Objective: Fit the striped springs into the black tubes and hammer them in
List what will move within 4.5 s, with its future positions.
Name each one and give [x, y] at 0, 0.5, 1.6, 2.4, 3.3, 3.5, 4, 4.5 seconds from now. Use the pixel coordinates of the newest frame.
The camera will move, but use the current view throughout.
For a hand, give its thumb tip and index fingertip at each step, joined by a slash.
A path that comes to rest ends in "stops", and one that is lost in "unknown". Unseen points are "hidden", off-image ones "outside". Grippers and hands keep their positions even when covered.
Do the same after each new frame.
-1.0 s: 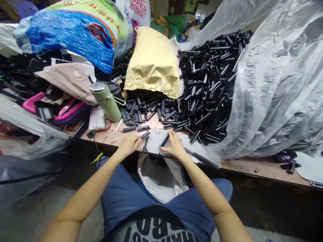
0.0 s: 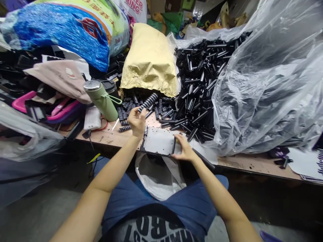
small hammer with yellow-green head: [198, 154] [198, 154] [198, 154] [198, 147] [180, 155] [177, 155] [186, 147] [200, 159]
black tube: [174, 145] [178, 141] [168, 146] [174, 145] [163, 148] [162, 146] [171, 188] hidden
striped spring: [148, 102] [153, 125] [165, 147] [173, 146] [163, 149] [162, 147] [170, 189] hidden
left hand: [144, 111]/[143, 109] [156, 123]/[154, 119] [171, 131]/[171, 137] [170, 147]/[175, 142] [180, 162]/[178, 145] [178, 155]/[177, 143] [168, 127]/[167, 128] [167, 120]/[165, 121]
right hand: [173, 155]/[174, 136] [175, 148]/[180, 131] [163, 157]/[170, 132] [199, 158]/[197, 162] [185, 168]/[184, 168] [183, 166]/[184, 169] [186, 147]/[189, 143] [168, 144]/[179, 124]

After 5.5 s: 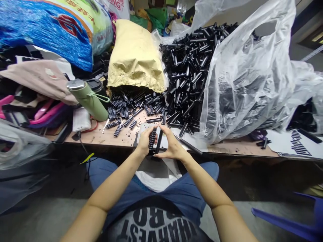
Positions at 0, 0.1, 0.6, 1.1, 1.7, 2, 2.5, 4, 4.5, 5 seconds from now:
small hammer with yellow-green head: [185, 143] [185, 143] [185, 143] [185, 143] [185, 143] [185, 143] [185, 143] [169, 137] [174, 138] [181, 138]
black tube: [159, 141] [157, 141] [156, 139] [157, 139] [157, 139] [157, 138] [158, 138] [161, 159] hidden hidden
striped spring: [152, 139] [153, 141] [154, 139] [155, 139] [155, 139] [156, 138] [156, 138] [161, 161] hidden hidden
black tube: hidden hidden hidden hidden hidden hidden hidden hidden [168, 131] [167, 144]
left hand: [155, 126]/[158, 127] [155, 126]/[158, 129] [157, 127]/[158, 130] [158, 127]/[159, 132] [160, 128]/[160, 133] [160, 127]/[161, 133] [158, 132]/[160, 132] [161, 138]/[161, 138] [162, 135]/[164, 133] [149, 108]/[145, 104]
right hand: [155, 156]/[160, 126] [153, 155]/[157, 126] [153, 152]/[156, 126] [154, 151]/[156, 127] [155, 150]/[158, 128] [155, 149]/[158, 127] [153, 148]/[158, 127] [175, 143]/[177, 146] [173, 126]/[162, 129] [163, 149]/[165, 135]

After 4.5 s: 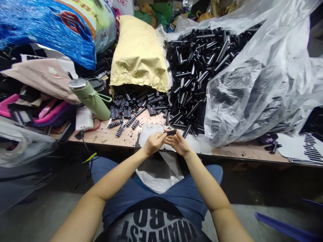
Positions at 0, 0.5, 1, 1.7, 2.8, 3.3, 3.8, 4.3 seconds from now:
small hammer with yellow-green head: [177, 141] [185, 144] [185, 144] [185, 144] [180, 147] [169, 146] [179, 144] [187, 134]
black tube: [171, 132] [169, 146] [170, 141] [162, 136] [166, 140] [154, 141] [157, 172] hidden
striped spring: hidden [152, 102] [151, 122] [159, 138] [166, 141] [154, 142] [158, 174] hidden
black tube: hidden hidden hidden hidden hidden hidden [178, 125] [177, 134]
left hand: [164, 137]/[166, 135] [152, 108]/[148, 104] [152, 112]/[156, 114] [162, 124]/[165, 126] [164, 144]/[168, 138] [167, 147]/[168, 139] [174, 127]/[175, 130] [171, 136]/[174, 134]
right hand: [176, 129]/[164, 130] [165, 151]/[168, 136] [167, 151]/[171, 132] [156, 150]/[162, 123] [185, 160]/[184, 162] [175, 158]/[175, 159] [183, 145]/[185, 143] [186, 127]/[173, 132]

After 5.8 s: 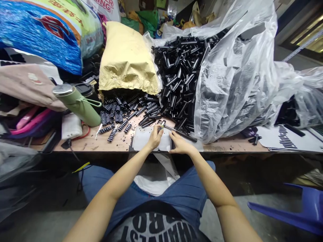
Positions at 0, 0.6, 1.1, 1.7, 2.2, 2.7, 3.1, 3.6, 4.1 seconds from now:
small hammer with yellow-green head: [178, 132] [178, 132] [178, 132] [177, 132] [178, 131] [157, 147] [186, 138] [189, 137] [191, 137]
black tube: [173, 141] [162, 138] [159, 139] [162, 140] [161, 139] hidden hidden hidden hidden
striped spring: [159, 130] [157, 137] [156, 141] [162, 142] [161, 140] [164, 155] [167, 168] hidden hidden
black tube: hidden hidden hidden hidden [176, 139] [176, 139] [176, 139] [171, 139] [165, 139]
left hand: [162, 129]/[162, 127] [159, 127]/[161, 125] [161, 128]/[162, 129] [158, 144]/[162, 139] [157, 142]/[161, 138] [165, 149]/[166, 138] [174, 152]/[172, 151] [162, 133]/[162, 136] [148, 117]/[147, 116]
right hand: [170, 153]/[168, 132] [157, 152]/[163, 124] [156, 152]/[159, 126] [173, 131]/[172, 128] [177, 134]/[176, 137] [160, 147]/[162, 148] [185, 141]/[188, 144] [178, 138]/[183, 131] [160, 151]/[163, 127]

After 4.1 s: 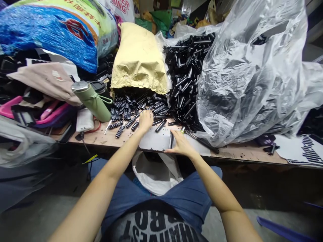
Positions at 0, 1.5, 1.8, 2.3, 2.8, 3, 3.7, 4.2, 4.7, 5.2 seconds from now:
small hammer with yellow-green head: [198, 140] [198, 140] [198, 140] [188, 140] [174, 144] [162, 150] [186, 145] stops
black tube: [171, 141] [162, 140] [167, 141] [166, 140] [155, 141] hidden hidden hidden hidden hidden
striped spring: [149, 110] [159, 142] [166, 142] [165, 141] [155, 142] hidden hidden hidden hidden hidden
black tube: hidden hidden hidden hidden hidden hidden [172, 132] [164, 144] stops
striped spring: hidden hidden hidden hidden hidden hidden hidden hidden [146, 106] [155, 129]
left hand: [155, 116]/[154, 116] [164, 128]/[165, 132] [166, 141]/[168, 135] [162, 142]/[166, 138] [171, 154]/[169, 139] [169, 150]/[170, 138] [165, 136]/[167, 134] [145, 105]/[146, 106] [149, 113]/[145, 103] [154, 118]/[158, 117]
right hand: [165, 152]/[169, 128] [158, 151]/[162, 128] [164, 147]/[169, 133] [191, 148]/[190, 152] [176, 154]/[175, 156] [168, 156]/[171, 159] [182, 132]/[169, 137] [159, 151]/[166, 134] stops

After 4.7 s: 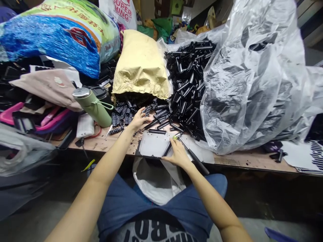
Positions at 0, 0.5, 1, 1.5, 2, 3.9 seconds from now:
black tube: [167, 149] [166, 149] [167, 146] [162, 144] [166, 146] hidden
striped spring: [147, 111] [156, 135] [157, 136] [160, 145] [165, 147] hidden
left hand: [149, 118]/[146, 108] [156, 124]/[159, 123] [158, 128]/[161, 129] [164, 130]/[166, 135] [165, 145]/[168, 139] [141, 117]/[139, 116]
right hand: [162, 158]/[169, 138] [162, 158]/[168, 138] [161, 158]/[170, 134] [159, 157]/[163, 131] [161, 155]/[167, 137] [179, 129]/[176, 130]

